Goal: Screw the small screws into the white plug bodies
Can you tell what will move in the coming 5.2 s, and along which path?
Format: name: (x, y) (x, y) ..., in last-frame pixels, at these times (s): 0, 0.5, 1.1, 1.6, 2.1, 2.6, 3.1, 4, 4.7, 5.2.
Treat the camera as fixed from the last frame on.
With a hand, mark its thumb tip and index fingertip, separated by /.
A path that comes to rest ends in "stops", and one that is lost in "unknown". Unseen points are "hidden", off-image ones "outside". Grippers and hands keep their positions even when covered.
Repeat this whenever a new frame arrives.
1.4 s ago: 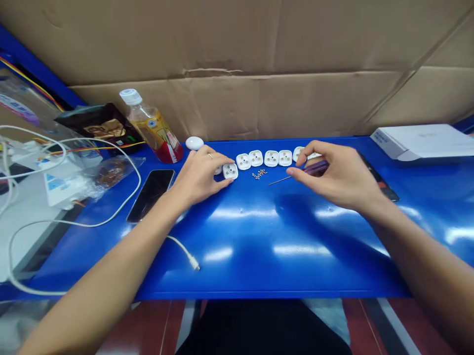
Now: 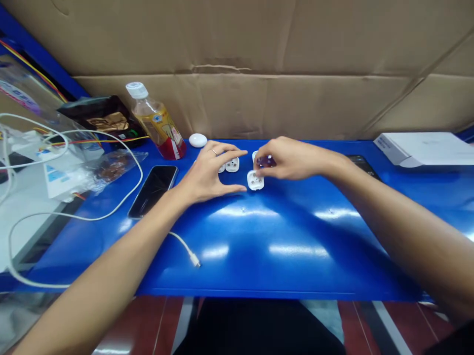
screwdriver with red and clear handle: (265, 163) (301, 166) (296, 169) (295, 167) (299, 176) (298, 173) (294, 178) (291, 189) stops
white plug body: (256, 180) (259, 204) (260, 200) (260, 198) stops
small screw: hidden hidden hidden hidden (260, 178) (258, 177) (258, 181) (261, 194) stops
left hand: (247, 190)/(249, 154) (255, 217)/(267, 190) (259, 210)/(263, 194) (262, 207)/(261, 186) (262, 185)/(261, 179) (259, 181)/(261, 178) (263, 193)/(265, 172) (261, 210)/(267, 190) stops
right hand: (257, 174)/(260, 178) (287, 170)/(296, 176) (290, 170)/(288, 171) (293, 169)/(290, 169) (296, 176)/(291, 175) (296, 176)/(296, 173) (293, 179)/(291, 181) (292, 191)/(290, 194) (291, 196)/(284, 193) (292, 193)/(285, 195)

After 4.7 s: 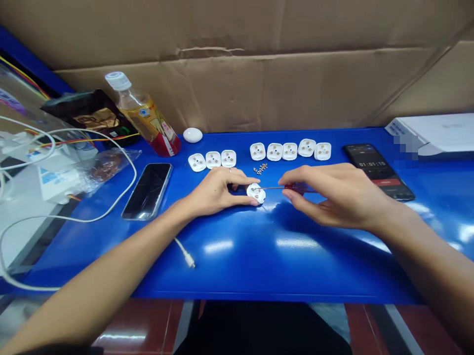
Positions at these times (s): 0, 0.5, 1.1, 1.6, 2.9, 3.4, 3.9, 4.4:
left hand: (259, 205)/(263, 184) (259, 204)/(263, 184) (260, 203)/(262, 184) (260, 204)/(262, 184) (254, 184)/(257, 182) (257, 193)/(261, 174) (258, 202)/(260, 183) (259, 203)/(261, 183)
right hand: (290, 192)/(282, 189) (291, 189)/(284, 192) (291, 193)/(286, 196) (292, 192)/(285, 194) (293, 183)/(285, 183) (293, 188)/(285, 187) stops

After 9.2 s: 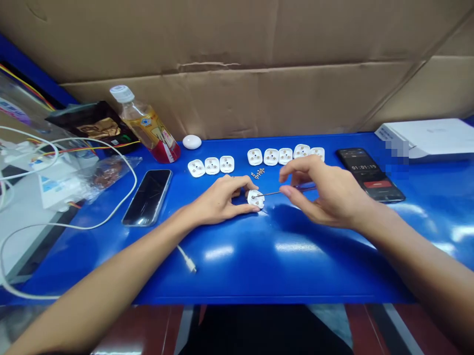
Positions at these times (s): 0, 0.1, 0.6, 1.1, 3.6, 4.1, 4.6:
screwdriver with red and clear handle: (285, 191) (286, 190) (283, 191) (283, 187) (306, 164) (293, 169) (293, 174)
right hand: (285, 188)/(282, 177) (284, 194)/(277, 183) (279, 190)/(274, 187) (281, 188)/(283, 188) (290, 161)/(292, 165) (294, 168)/(291, 172) (293, 174)/(289, 179)

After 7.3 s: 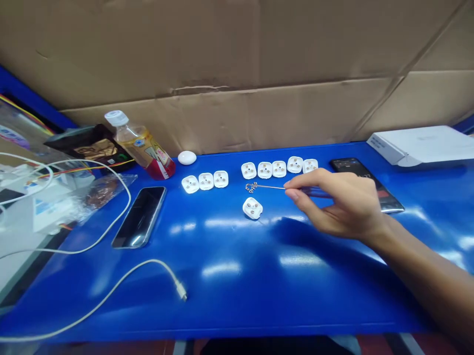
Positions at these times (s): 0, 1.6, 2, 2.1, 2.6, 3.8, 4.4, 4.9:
screwdriver with red and clear handle: (293, 189) (296, 186) (297, 188) (298, 188) (294, 191) (288, 205) stops
small screw: (256, 184) (257, 182) (258, 184) (259, 185) (258, 188) (258, 204) stops
right hand: (291, 188)/(288, 195) (296, 186)/(292, 190) (297, 187)/(292, 191) (299, 186)/(293, 190) (295, 190)/(289, 194) (289, 207)/(288, 212) (289, 208)/(287, 212) (290, 207)/(286, 206)

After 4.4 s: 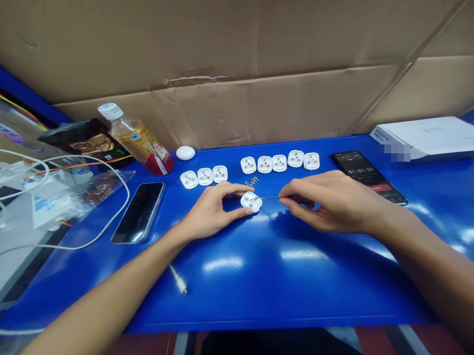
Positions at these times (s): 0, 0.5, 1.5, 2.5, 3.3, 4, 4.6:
right hand: (289, 202)/(287, 206) (290, 201)/(286, 200) (286, 196)/(281, 184) (286, 196)/(279, 188) (284, 193)/(279, 184) stops

